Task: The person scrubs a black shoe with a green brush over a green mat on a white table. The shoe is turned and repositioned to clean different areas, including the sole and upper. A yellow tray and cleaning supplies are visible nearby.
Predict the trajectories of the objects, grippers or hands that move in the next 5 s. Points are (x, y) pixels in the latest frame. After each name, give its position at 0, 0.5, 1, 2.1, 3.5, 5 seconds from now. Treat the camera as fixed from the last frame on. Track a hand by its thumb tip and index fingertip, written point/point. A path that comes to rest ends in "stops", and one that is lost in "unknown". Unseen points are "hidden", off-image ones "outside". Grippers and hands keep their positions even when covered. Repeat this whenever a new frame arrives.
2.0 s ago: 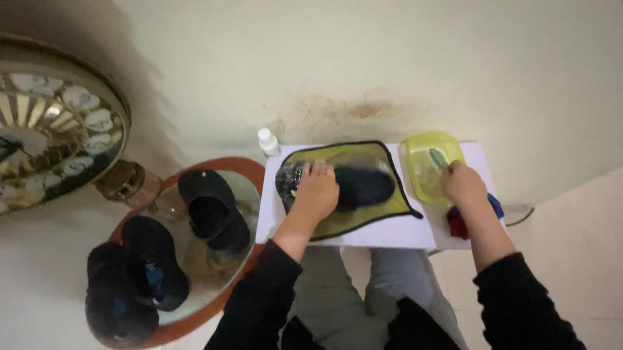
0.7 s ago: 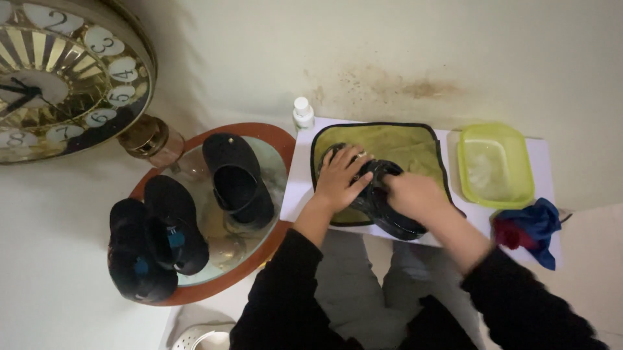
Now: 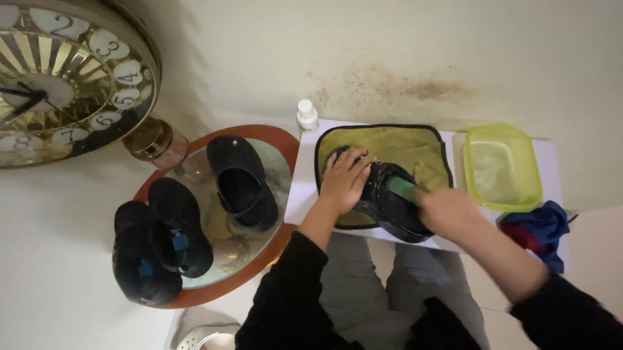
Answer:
green scrub brush: (411, 193) (407, 205) (392, 205) (396, 206) (437, 214) (420, 184)
right hand: (427, 211)/(424, 205) (421, 212)/(417, 213) (402, 215)/(398, 217) (398, 211)/(395, 211) (447, 220)/(444, 219) (449, 200)/(434, 195)

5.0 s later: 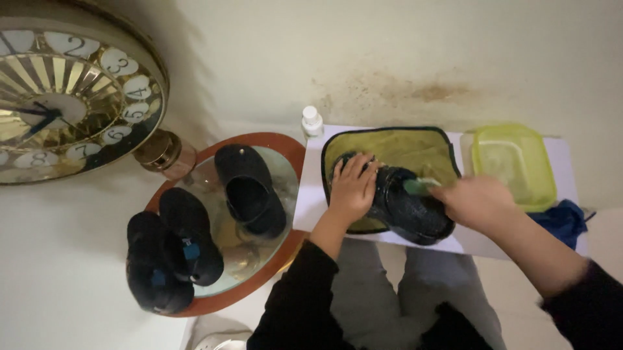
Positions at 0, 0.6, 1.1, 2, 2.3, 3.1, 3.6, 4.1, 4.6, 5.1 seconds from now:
black clog with charms: (393, 198) (390, 196) (383, 191) (387, 190) (387, 191) (385, 193) (389, 192) (385, 188) (385, 184) (386, 169)
green scrub brush: (428, 190) (463, 173) (394, 185) (401, 201) (396, 192) (397, 202) (401, 188) (405, 177) (390, 179) (401, 177)
left hand: (375, 177)/(380, 164) (370, 172)/(376, 162) (396, 234)/(396, 156) (397, 220)/(389, 153) (396, 221)/(389, 153) (397, 225)/(391, 156) (398, 221)/(389, 154) (396, 217)/(392, 157) (393, 217)/(391, 156) (407, 197)/(386, 132)
right hand: (459, 205)/(444, 200) (473, 203)/(467, 177) (392, 180)/(390, 182) (406, 208)/(412, 209) (393, 203)/(397, 205) (391, 209)/(401, 213) (405, 187)/(406, 197) (409, 178)/(410, 185) (382, 183)/(381, 190) (412, 183)/(419, 187)

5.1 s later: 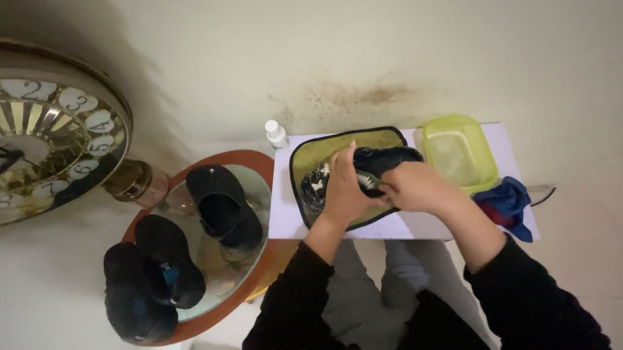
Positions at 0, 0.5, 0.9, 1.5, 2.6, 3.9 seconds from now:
green scrub brush: (375, 185) (440, 189) (436, 191) (431, 205) (469, 149) (466, 159)
green cloth mat with black trim: (354, 177) (354, 177) (354, 177) (357, 183) (362, 194) (362, 194)
left hand: (383, 204)/(353, 144) (379, 204)/(356, 164) (355, 238)/(350, 225) (336, 241)/(335, 239) (367, 212)/(357, 187) (380, 208)/(360, 159)
right hand: (385, 190)/(393, 193) (432, 207)/(446, 206) (429, 211)/(438, 205) (431, 230)/(437, 224) (465, 167)/(475, 169) (469, 171)/(475, 174)

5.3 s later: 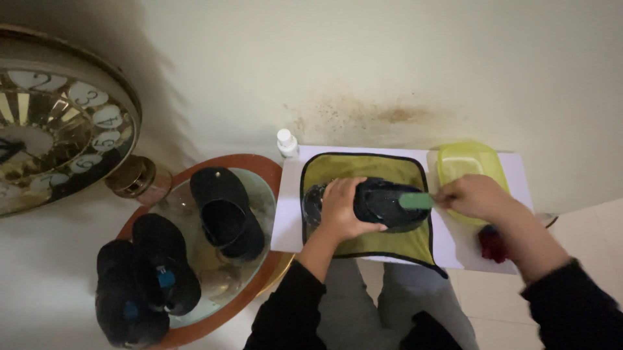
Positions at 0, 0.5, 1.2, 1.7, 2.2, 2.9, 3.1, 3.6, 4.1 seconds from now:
green scrub brush: (426, 200) (397, 205) (398, 198) (402, 212) (388, 197) (387, 184) (375, 184) (377, 181) (379, 179)
right hand: (445, 202)/(440, 204) (412, 209)/(408, 208) (409, 205)/(401, 202) (410, 214)/(409, 215) (404, 197)/(399, 196) (399, 187)/(389, 181) (388, 189)/(373, 184) (378, 188)/(372, 183) (382, 183)/(388, 180)

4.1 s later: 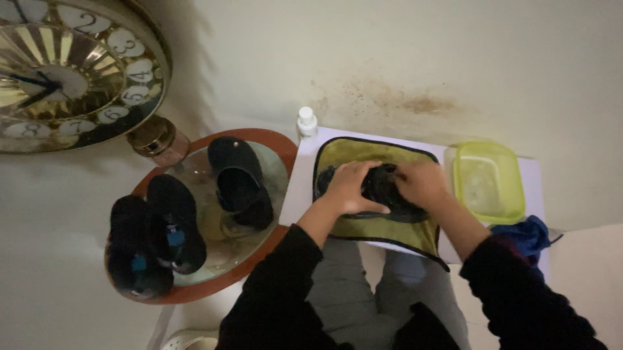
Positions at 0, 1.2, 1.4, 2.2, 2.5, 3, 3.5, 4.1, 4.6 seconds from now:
green scrub brush: (394, 173) (399, 173) (388, 174) (389, 183) (396, 184) (396, 186) (404, 190) (392, 193) (403, 195)
right hand: (397, 178)/(403, 176) (416, 172)/(422, 173) (392, 174)/(398, 179) (390, 190)/(387, 182) (388, 194)/(389, 182) (389, 194)/(391, 190) (411, 189)/(415, 187) (393, 195)/(400, 195) (409, 194)/(417, 192)

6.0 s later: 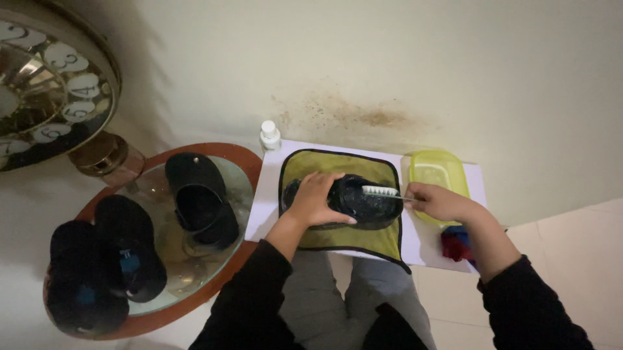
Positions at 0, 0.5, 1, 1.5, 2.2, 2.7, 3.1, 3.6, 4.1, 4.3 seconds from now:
green scrub brush: (391, 195) (362, 210) (390, 201) (376, 202) (380, 199) (389, 211) (389, 208) (388, 196) (379, 211) (377, 193)
right hand: (412, 205)/(408, 203) (362, 214)/(368, 217) (400, 200)/(408, 202) (383, 204)/(391, 213) (385, 204)/(395, 213) (396, 212)/(407, 217) (396, 207)/(408, 212) (393, 199)/(404, 206) (387, 213)/(399, 217) (382, 197)/(392, 200)

